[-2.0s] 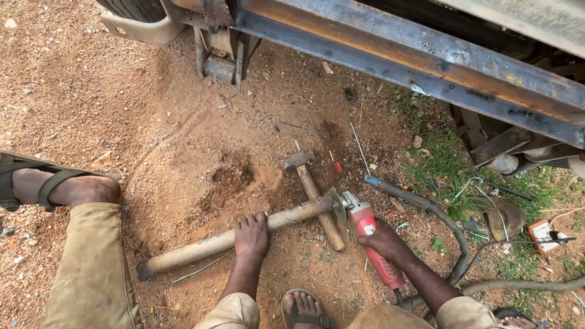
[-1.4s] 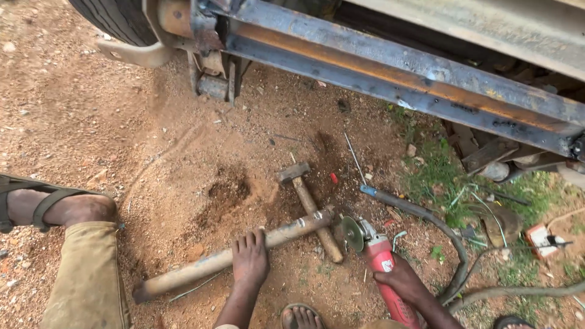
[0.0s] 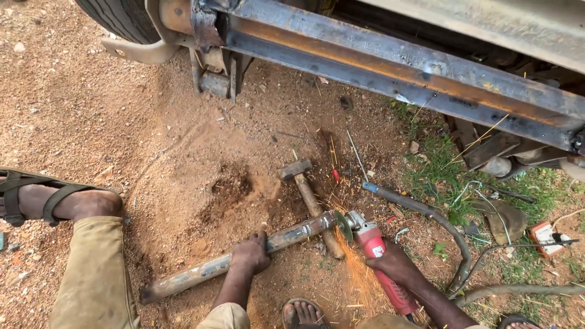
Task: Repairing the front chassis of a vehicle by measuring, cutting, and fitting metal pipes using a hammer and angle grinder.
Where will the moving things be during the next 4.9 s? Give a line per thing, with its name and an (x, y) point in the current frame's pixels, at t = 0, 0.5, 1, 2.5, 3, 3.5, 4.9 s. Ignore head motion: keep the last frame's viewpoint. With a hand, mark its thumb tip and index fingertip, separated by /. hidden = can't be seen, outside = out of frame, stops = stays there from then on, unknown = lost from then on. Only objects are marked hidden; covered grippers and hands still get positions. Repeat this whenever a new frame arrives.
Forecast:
red angle grinder: (378, 258) (374, 249) (372, 238) (372, 247) (371, 248) (374, 254) (379, 254)
right hand: (367, 262)/(373, 251) (366, 256)/(369, 242) (361, 245)/(364, 233) (361, 251)/(365, 240) (361, 254)/(366, 244) (365, 259)/(369, 250) (369, 261)/(372, 248)

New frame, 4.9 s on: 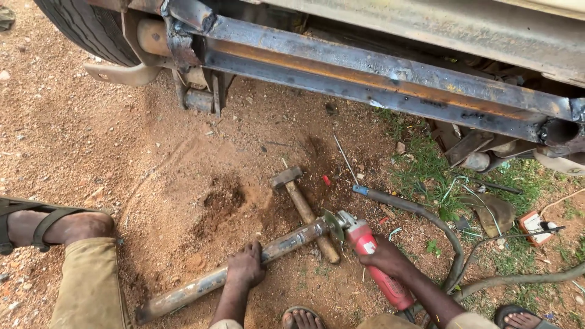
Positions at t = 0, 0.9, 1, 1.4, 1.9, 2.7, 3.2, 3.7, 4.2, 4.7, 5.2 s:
red angle grinder: (371, 256) (374, 266) (374, 265) (369, 255) (373, 263) (376, 273) (372, 263) (373, 264) (371, 258) (371, 260) (372, 265)
left hand: (264, 264)/(255, 241) (261, 274)/(258, 252) stops
right hand: (362, 263)/(365, 251) (366, 273)/(370, 261) (365, 272)/(370, 258) (359, 263)/(365, 248) (364, 273)/(372, 259) (368, 284)/(375, 270) (363, 272)/(371, 258) (364, 273)/(369, 260) (362, 265)/(368, 252) (362, 268)/(369, 259) (364, 273)/(368, 262)

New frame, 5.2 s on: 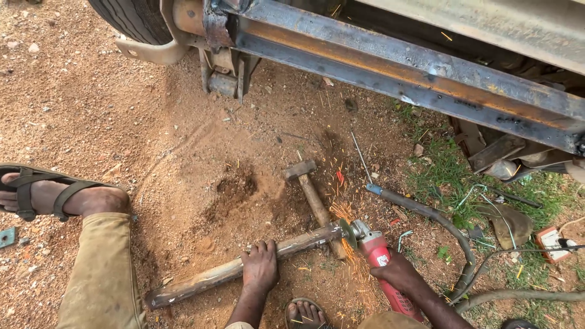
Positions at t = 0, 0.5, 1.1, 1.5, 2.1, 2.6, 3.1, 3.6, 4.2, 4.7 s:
red angle grinder: (382, 265) (394, 279) (396, 278) (396, 276) (386, 267) (383, 264) (383, 260) stops
left hand: (270, 265)/(268, 240) (276, 266)/(267, 246) (272, 248)/(269, 229) (269, 258)/(270, 235) (270, 263)/(267, 242) (269, 262)/(268, 241) (267, 259)/(267, 242) stops
right hand: (373, 272)/(378, 262) (386, 290)/(390, 276) (388, 289)/(390, 279) (388, 287)/(392, 274) (377, 274)/(381, 262) (374, 270)/(380, 258) (372, 266)/(377, 253) (371, 261)/(378, 249) (370, 261)/(376, 252) (372, 265)/(378, 252)

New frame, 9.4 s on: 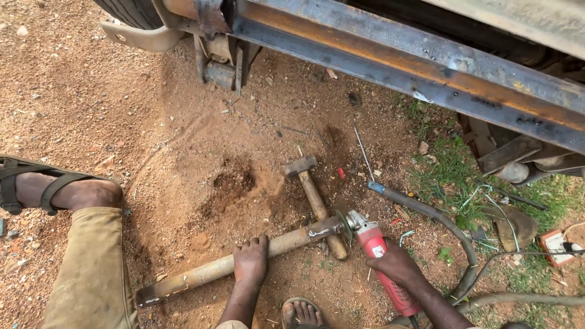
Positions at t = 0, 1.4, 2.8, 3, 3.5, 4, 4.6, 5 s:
rusty metal pipe: (239, 260) (246, 227) (261, 268) (257, 263) (253, 260) (244, 270) (256, 268) (256, 268)
red angle grinder: (379, 257) (409, 284) (397, 283) (395, 283) (397, 281) (386, 279) (381, 259) (380, 271)
left hand: (259, 257)/(262, 240) (235, 215)/(246, 215) (270, 270)/(267, 260) (266, 268)/(263, 251) (259, 267)/(257, 249) (246, 271)/(254, 255) (370, 321)/(381, 309) (367, 321)/(381, 313)
right hand: (370, 265)/(379, 252) (402, 295)/(402, 284) (390, 301)/(392, 283) (388, 300)/(392, 284) (390, 300)/(392, 284) (382, 298)/(383, 282) (380, 257)/(371, 259) (381, 268)/(368, 270)

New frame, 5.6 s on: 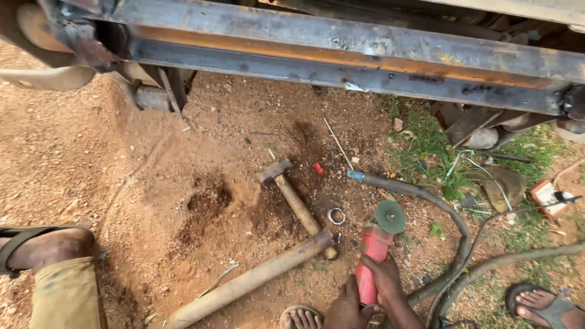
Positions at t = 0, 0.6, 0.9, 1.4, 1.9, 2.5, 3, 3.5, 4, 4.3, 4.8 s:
rusty metal pipe: (242, 284) (242, 274) (113, 276) (223, 213) (351, 184) (532, 99) (380, 137) (327, 90) (354, 90) (360, 77) (413, 69)
red angle grinder: (376, 251) (385, 260) (393, 263) (434, 311) stops
left hand: (372, 307)/(349, 274) (264, 268)/(263, 252) (166, 271)/(150, 253) (178, 213)/(182, 198) (282, 167)/(300, 163) (390, 166)/(401, 186) (264, 147)/(260, 113) (250, 76)/(243, 73) (285, 75)/(267, 74) (291, 67)/(285, 67) (308, 46)/(303, 55)
right hand: (365, 255)/(365, 253) (377, 275)/(393, 256) (390, 269)/(407, 253) (367, 218)/(346, 203) (396, 206)/(396, 160) (456, 142)/(508, 101) (507, 113)/(474, 103) (466, 104)/(432, 96) (484, 94)/(453, 93) (499, 87)/(461, 91) (504, 75)/(466, 78)

